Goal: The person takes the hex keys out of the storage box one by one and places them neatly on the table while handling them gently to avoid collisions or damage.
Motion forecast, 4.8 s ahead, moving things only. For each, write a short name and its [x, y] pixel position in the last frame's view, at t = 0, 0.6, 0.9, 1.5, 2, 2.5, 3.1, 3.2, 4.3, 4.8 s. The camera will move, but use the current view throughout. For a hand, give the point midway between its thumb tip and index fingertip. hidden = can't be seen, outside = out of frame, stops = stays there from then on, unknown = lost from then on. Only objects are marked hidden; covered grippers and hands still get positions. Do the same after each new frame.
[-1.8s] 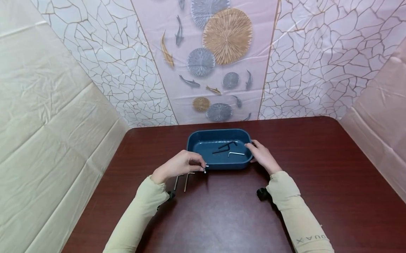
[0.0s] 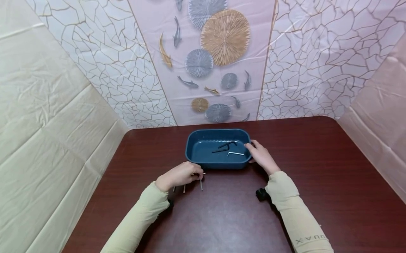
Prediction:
left hand: [205, 178] [203, 179] [203, 179] [206, 174] [213, 160] [217, 141] [228, 128] [231, 128] [238, 150] [235, 155]

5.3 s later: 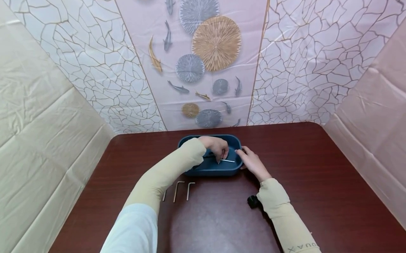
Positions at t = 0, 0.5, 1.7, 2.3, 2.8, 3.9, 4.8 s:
thin silver hex key: [226, 160] [222, 165] [221, 163] [221, 151] [214, 147] [200, 161] [205, 195]
left hand: [226, 160] [223, 162] [223, 158] [220, 147] [213, 144] [202, 159] [208, 188]

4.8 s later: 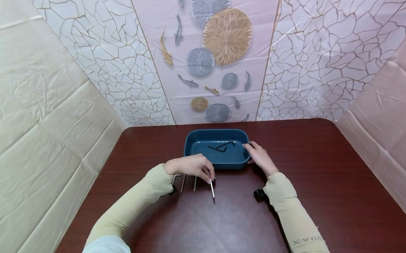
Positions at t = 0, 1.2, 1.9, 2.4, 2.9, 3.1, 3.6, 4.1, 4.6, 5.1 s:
left hand: [216, 181] [217, 177] [217, 175] [217, 174] [214, 173] [213, 173] [214, 173] [214, 173] [222, 173] [222, 153]

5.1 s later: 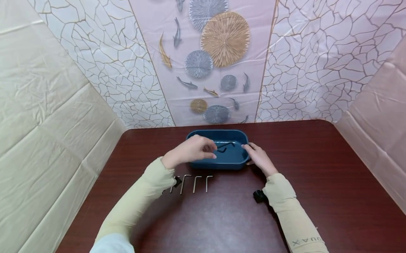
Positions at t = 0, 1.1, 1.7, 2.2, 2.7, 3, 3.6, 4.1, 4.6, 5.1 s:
left hand: [221, 155] [226, 139] [229, 151] [227, 152] [224, 154] [223, 154] [223, 155] [224, 153] [223, 147] [224, 142]

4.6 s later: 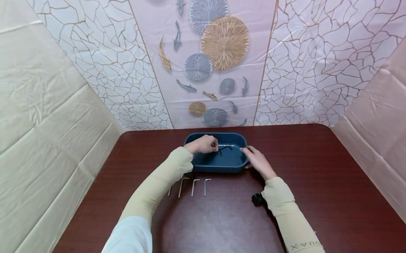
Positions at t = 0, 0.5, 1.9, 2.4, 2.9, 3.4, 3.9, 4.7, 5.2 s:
black hex key: [217, 154] [216, 150] [216, 163] [216, 178] [215, 190] stops
left hand: [221, 149] [223, 144] [223, 155] [222, 168] [223, 179] [222, 178] [221, 179] stops

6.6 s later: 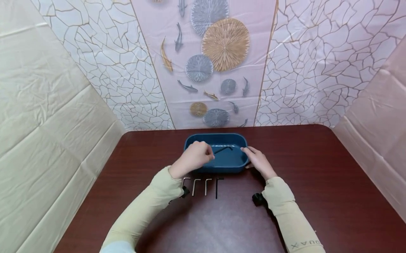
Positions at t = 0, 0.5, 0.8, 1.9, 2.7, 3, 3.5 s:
left hand: [218, 158] [221, 143] [225, 142] [230, 141] [231, 143] [232, 147] [232, 149]

